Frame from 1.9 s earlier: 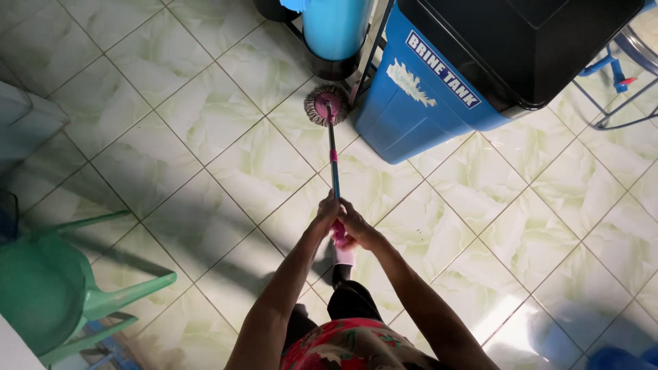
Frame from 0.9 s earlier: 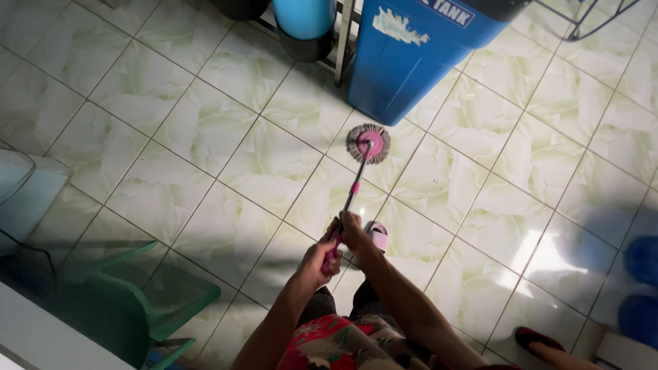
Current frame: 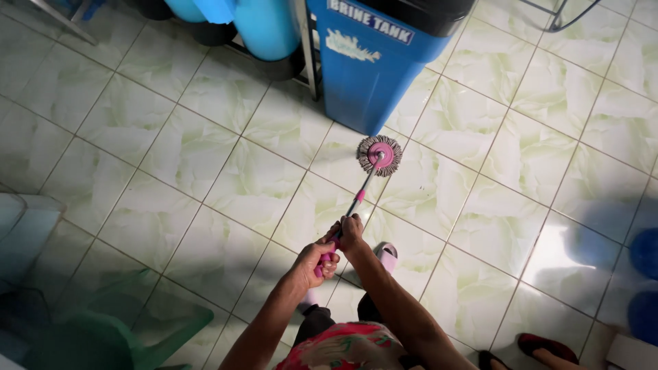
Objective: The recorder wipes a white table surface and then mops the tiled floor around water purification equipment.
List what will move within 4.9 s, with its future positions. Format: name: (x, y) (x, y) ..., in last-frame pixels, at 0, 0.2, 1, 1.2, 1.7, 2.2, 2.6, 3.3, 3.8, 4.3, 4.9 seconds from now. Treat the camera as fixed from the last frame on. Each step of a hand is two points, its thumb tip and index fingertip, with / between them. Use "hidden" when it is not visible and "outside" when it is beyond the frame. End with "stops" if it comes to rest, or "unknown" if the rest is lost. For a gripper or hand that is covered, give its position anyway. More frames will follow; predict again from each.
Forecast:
pink spin mop: (361, 194) (378, 169) (460, 84) (471, 63) (461, 40) (457, 35) (461, 20) (416, 3) outside outside outside
left hand: (335, 244)/(336, 230) (361, 216)/(360, 212) (455, 129)/(457, 128) (471, 111)/(474, 110) (480, 80)/(487, 83) (476, 60)/(483, 58) (477, 51)/(486, 46) (438, 27)/(443, 25) outside outside outside
right hand: (342, 220)/(347, 217) (363, 196)/(365, 194) (460, 132)/(467, 125) (485, 102)/(487, 105) (505, 65)/(498, 62) (511, 43)/(502, 41) (526, 20)/(514, 19) outside outside outside outside

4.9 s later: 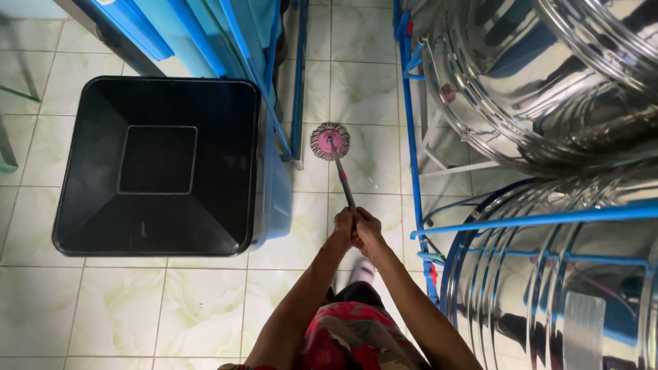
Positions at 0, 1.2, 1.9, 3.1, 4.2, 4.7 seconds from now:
pink spin mop: (342, 176) (299, 85) (310, 59) (327, 75) (320, 121) (348, 90)
left hand: (352, 205)/(355, 213) (311, 122)/(312, 127) (320, 98)/(321, 102) (332, 122)/(332, 123) (330, 168)/(331, 168) (356, 129)/(359, 134)
right hand: (356, 212)/(351, 208) (308, 122)/(305, 121) (317, 88)/(313, 87) (327, 114)/(321, 110) (322, 161)/(318, 157) (355, 126)/(352, 130)

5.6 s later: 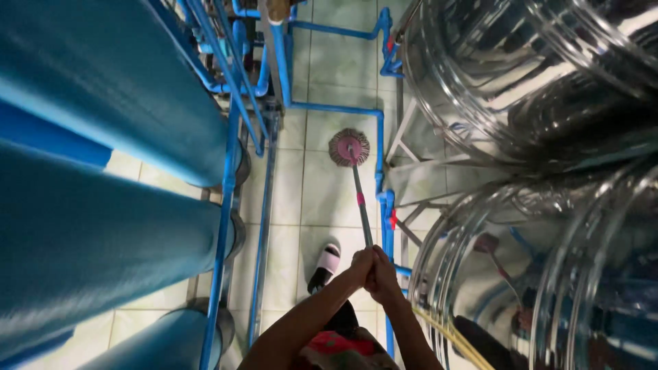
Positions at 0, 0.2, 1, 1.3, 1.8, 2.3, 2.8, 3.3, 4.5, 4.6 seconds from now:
pink spin mop: (360, 197) (359, 149) (338, 147) (334, 150) (319, 147) (314, 173) (305, 189) (308, 199) (285, 256) (286, 268)
left hand: (370, 246)/(375, 254) (365, 194)/(370, 203) (341, 187)/(346, 197) (331, 198)/(337, 206) (328, 190)/(333, 197) (324, 222)/(332, 225) (321, 237)/(332, 246) (314, 244)/(322, 255) (305, 306)/(316, 312) (306, 319)/(317, 325)
right hand: (376, 251)/(372, 242) (372, 196)/(368, 190) (341, 193)/(339, 189) (339, 194)/(336, 191) (328, 187)/(330, 182) (327, 224)/(327, 218) (320, 235)/(325, 228) (314, 253)/(316, 244) (303, 317)/(306, 304) (308, 330)/(310, 317)

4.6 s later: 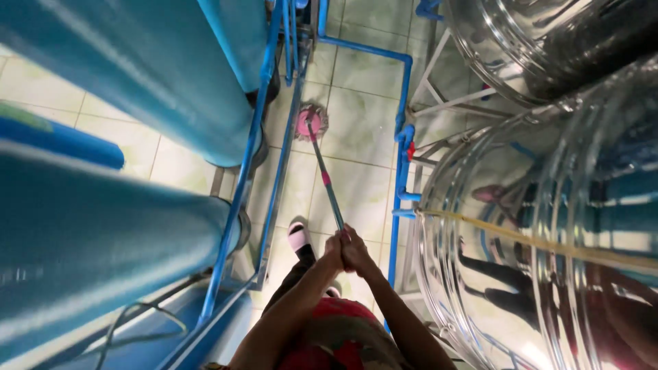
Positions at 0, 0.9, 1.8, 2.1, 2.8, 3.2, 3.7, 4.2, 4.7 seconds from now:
pink spin mop: (326, 179) (354, 174) (355, 171) (371, 183) (405, 206) (415, 236) (432, 204) (401, 233) (407, 198)
left hand: (338, 231)/(348, 239) (365, 212)/(370, 222) (375, 232)/(370, 212) (377, 234)/(377, 228) (408, 250)/(413, 254) (412, 286)/(417, 293) (430, 248)/(427, 249) (389, 289)/(384, 278) (399, 245)/(394, 237)
right hand: (343, 234)/(345, 225) (376, 213)/(375, 214) (373, 219)/(369, 215) (391, 239)/(382, 235) (422, 263)/(416, 258) (431, 308)/(425, 297) (440, 261)/(438, 257) (399, 306)/(398, 295) (408, 256)/(406, 248)

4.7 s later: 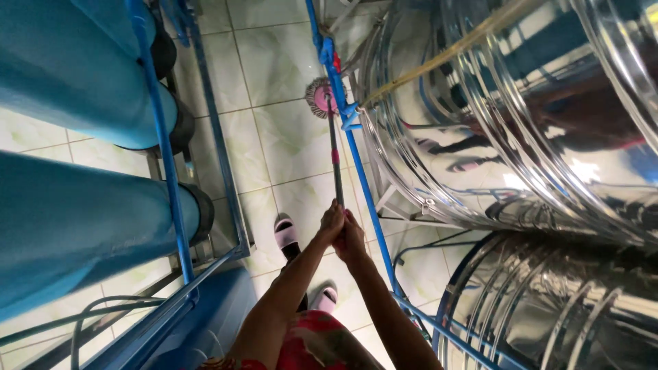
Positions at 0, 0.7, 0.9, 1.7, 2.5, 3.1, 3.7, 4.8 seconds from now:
pink spin mop: (335, 156) (356, 183) (347, 189) (350, 203) (368, 222) (364, 204) (363, 248) (333, 273)
left hand: (341, 205)/(336, 198) (352, 231)/(352, 227) (346, 239)/(344, 231) (351, 247)/(351, 247) (369, 269)/(363, 259) (359, 256)/(359, 251) (381, 303)/(376, 292) (359, 321)/(358, 313)
right hand: (346, 213)/(343, 206) (355, 244)/(353, 237) (349, 260)/(346, 253) (352, 262)/(350, 255) (382, 294)/(375, 287) (364, 272)/(363, 261) (394, 327)/(389, 311) (370, 341)/(366, 324)

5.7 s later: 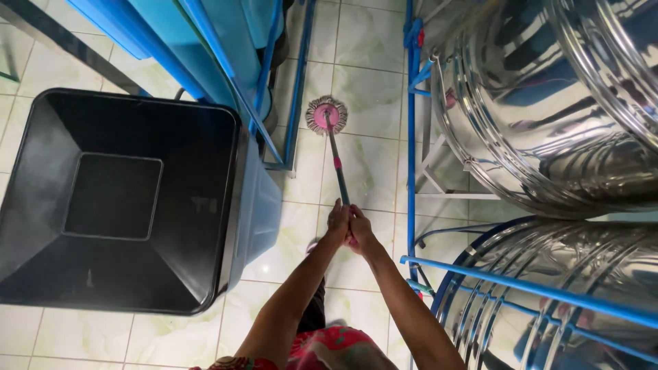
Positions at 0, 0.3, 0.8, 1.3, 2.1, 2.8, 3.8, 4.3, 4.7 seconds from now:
pink spin mop: (337, 163) (324, 180) (325, 185) (324, 159) (335, 169) (358, 274) (371, 323) outside (378, 363)
left hand: (346, 203)/(340, 197) (335, 230)/(332, 220) (348, 232)/(342, 224) (341, 202)/(340, 200) (349, 216)/(344, 209) (378, 328)/(369, 315) outside/(378, 357) outside outside
right hand: (351, 212)/(349, 203) (340, 236)/(338, 226) (355, 238)/(352, 229) (347, 208)/(346, 200) (355, 221)/(353, 212) (387, 346)/(384, 330) outside outside outside

